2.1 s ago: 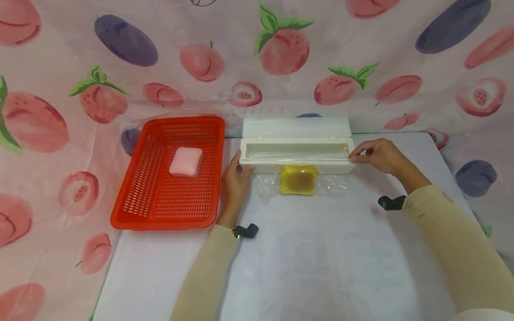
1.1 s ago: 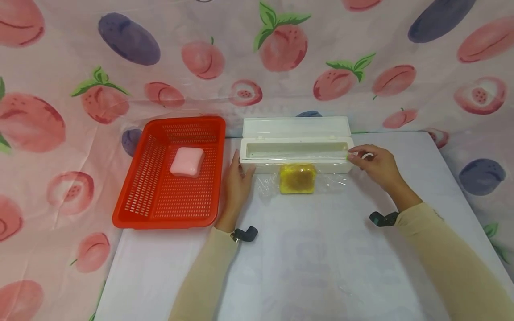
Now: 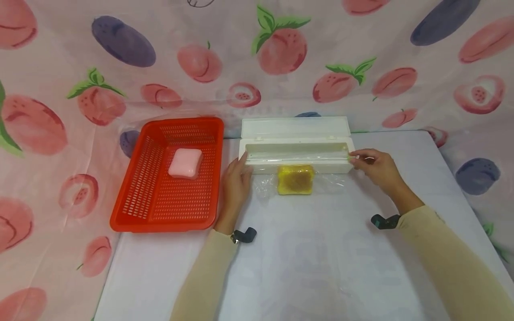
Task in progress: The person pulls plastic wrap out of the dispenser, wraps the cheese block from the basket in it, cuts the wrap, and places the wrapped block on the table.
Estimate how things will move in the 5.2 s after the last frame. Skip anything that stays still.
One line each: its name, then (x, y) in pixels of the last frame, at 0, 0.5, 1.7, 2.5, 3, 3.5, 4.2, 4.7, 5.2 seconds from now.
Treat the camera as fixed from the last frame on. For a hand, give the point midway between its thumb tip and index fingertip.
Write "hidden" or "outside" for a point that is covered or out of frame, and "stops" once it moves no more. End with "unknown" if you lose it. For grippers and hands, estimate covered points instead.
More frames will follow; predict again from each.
yellow cheese block in plastic wrap: (296, 180) (296, 180) (299, 186) (300, 190) (299, 195) (298, 203) (296, 210) stops
left hand: (249, 160) (254, 167) (258, 175) (256, 178) (257, 178) (257, 180) (254, 206) (253, 217) (248, 215)
right hand: (351, 157) (353, 166) (350, 173) (353, 176) (354, 176) (355, 178) (357, 204) (350, 219) (354, 208)

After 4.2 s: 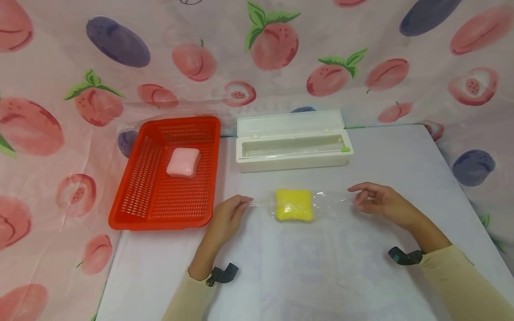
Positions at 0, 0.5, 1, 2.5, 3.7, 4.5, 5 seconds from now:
yellow cheese block in plastic wrap: (294, 205) (293, 207) (293, 207) (293, 207) (292, 191) (289, 212) (287, 210)
left hand: (251, 202) (251, 214) (247, 212) (281, 205) (280, 191) (274, 206) (273, 199)
right hand: (354, 198) (347, 213) (351, 202) (311, 206) (306, 193) (317, 221) (311, 234)

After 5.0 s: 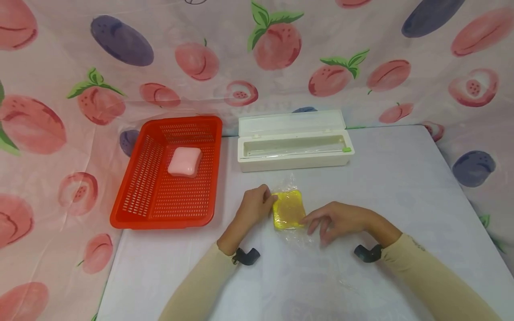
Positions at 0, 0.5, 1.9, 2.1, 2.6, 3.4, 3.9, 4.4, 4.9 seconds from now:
left hand: (274, 199) (274, 221) (287, 222) (285, 220) (284, 214) (280, 209) (286, 216) stops
right hand: (312, 234) (304, 239) (300, 228) (299, 225) (296, 215) (297, 209) (301, 207) (301, 216) (301, 215)

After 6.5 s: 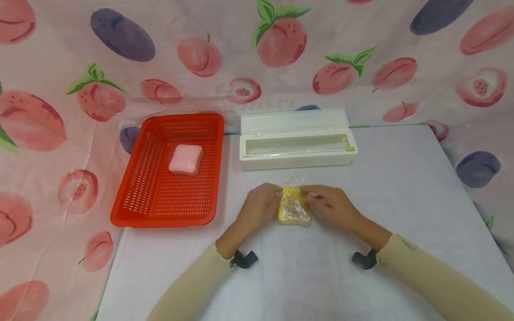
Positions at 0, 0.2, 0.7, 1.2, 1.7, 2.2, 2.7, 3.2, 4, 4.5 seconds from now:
left hand: (283, 193) (280, 181) (287, 185) (291, 188) (290, 194) (288, 212) (291, 214) (292, 216) (291, 211) (293, 220)
right hand: (304, 195) (307, 180) (300, 185) (300, 189) (302, 193) (303, 213) (302, 214) (304, 218) (300, 212) (303, 222)

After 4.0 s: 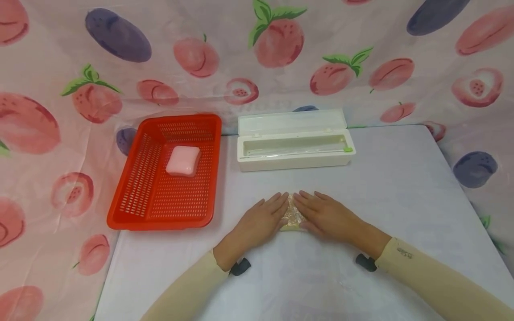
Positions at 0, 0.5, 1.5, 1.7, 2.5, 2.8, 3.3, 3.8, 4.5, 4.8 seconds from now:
yellow cheese block in plastic wrap: (292, 213) (292, 212) (293, 211) (293, 210) (296, 212) (301, 208) (337, 193) (373, 180) (386, 181) (386, 182)
left hand: (289, 212) (291, 221) (289, 215) (289, 216) (289, 202) (291, 195) (290, 197) (278, 205) stops
right hand: (298, 213) (301, 224) (301, 223) (302, 221) (302, 201) (307, 194) (345, 180) (379, 169) (392, 170) (391, 171)

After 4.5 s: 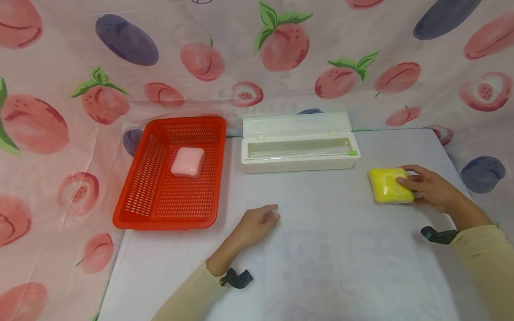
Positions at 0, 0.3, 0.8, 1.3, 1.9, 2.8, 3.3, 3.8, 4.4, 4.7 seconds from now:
left hand: (279, 211) (279, 211) (279, 211) (279, 211) (279, 211) (272, 213) (221, 180) (178, 143) (204, 133) (219, 132)
right hand: (397, 175) (396, 175) (398, 175) (399, 175) (399, 161) (338, 163) (312, 181) (309, 184) (316, 164) (329, 143)

